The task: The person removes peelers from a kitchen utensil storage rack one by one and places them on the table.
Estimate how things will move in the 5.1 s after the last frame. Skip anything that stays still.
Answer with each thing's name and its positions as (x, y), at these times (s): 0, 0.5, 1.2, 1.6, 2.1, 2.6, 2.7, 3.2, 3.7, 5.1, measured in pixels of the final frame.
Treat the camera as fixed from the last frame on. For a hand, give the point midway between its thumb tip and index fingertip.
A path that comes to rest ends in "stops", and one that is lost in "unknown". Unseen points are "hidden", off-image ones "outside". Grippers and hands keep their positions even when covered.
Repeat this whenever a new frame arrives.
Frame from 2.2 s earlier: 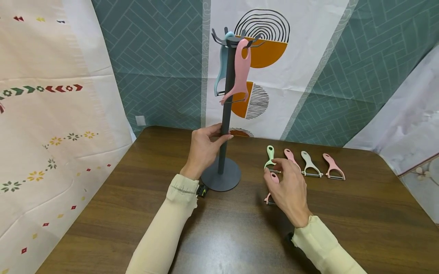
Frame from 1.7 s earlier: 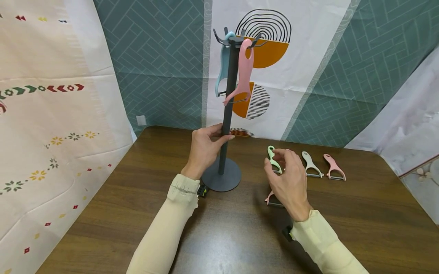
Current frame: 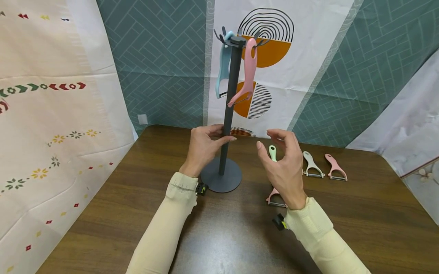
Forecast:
right hand: (261, 138) (258, 133) (254, 127) (253, 123) (251, 119) (249, 115) (249, 115) (246, 112) (245, 108) (238, 95)

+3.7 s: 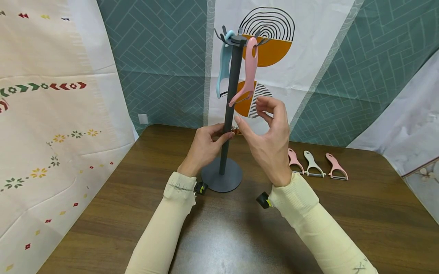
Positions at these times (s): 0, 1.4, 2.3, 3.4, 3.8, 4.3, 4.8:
pink peeler: (250, 74) (250, 74) (250, 73) (259, 65) (265, 68) (276, 81) (280, 93)
right hand: (246, 107) (239, 95) (238, 92) (245, 84) (251, 86) (261, 98) (268, 108)

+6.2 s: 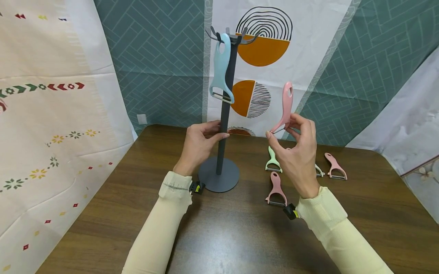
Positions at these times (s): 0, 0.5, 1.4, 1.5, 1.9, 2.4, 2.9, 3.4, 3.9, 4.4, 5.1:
pink peeler: (286, 111) (288, 116) (291, 123) (292, 125) (294, 130) (297, 135) (300, 141) (302, 146) (303, 152) (306, 158) (306, 167)
light blue peeler: (221, 70) (227, 70) (231, 71) (233, 71) (236, 71) (240, 71) stops
right hand: (275, 124) (278, 128) (282, 135) (283, 137) (286, 141) (288, 147) (292, 152) (294, 158) (297, 163) (300, 170) (301, 180)

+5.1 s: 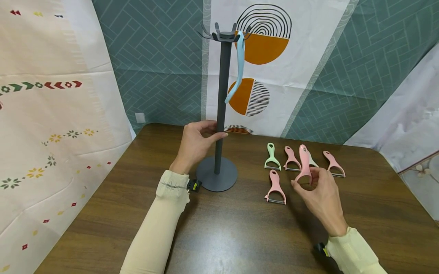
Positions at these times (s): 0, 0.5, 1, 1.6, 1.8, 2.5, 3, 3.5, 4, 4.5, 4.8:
pink peeler: (305, 165) (304, 171) (304, 177) (302, 183) (301, 184) (301, 186) stops
right hand: (299, 178) (298, 183) (297, 188) (296, 193) (296, 194) (297, 198) (296, 199) (297, 188) (291, 173) (283, 165) (281, 158)

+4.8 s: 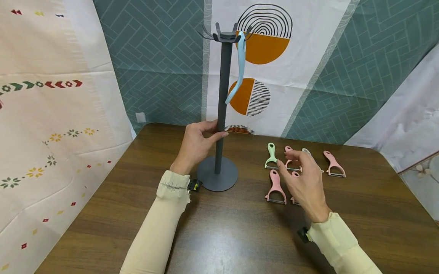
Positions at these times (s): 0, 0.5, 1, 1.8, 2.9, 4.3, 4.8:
light blue peeler: (241, 69) (244, 70) (246, 71) (252, 73) (261, 77) (270, 78) (270, 78)
dark gray utensil rack: (222, 110) (223, 111) (224, 111) (226, 113) (230, 114) (234, 115) (234, 115)
left hand: (224, 129) (224, 129) (226, 130) (228, 131) (231, 132) stops
right hand: (281, 158) (278, 146) (268, 139) (262, 131) (258, 119) (252, 100) (253, 99)

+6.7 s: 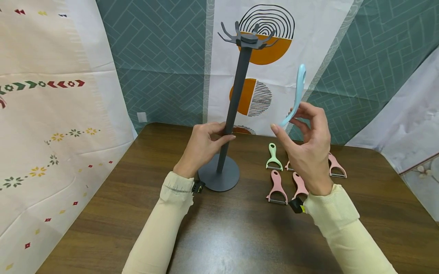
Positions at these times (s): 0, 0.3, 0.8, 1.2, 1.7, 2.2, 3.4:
light blue peeler: (298, 97) (301, 107) (310, 118) (314, 123) (320, 130) (324, 136) (329, 154)
right hand: (282, 115) (286, 123) (294, 132) (299, 137) (307, 144) (312, 151) (321, 166)

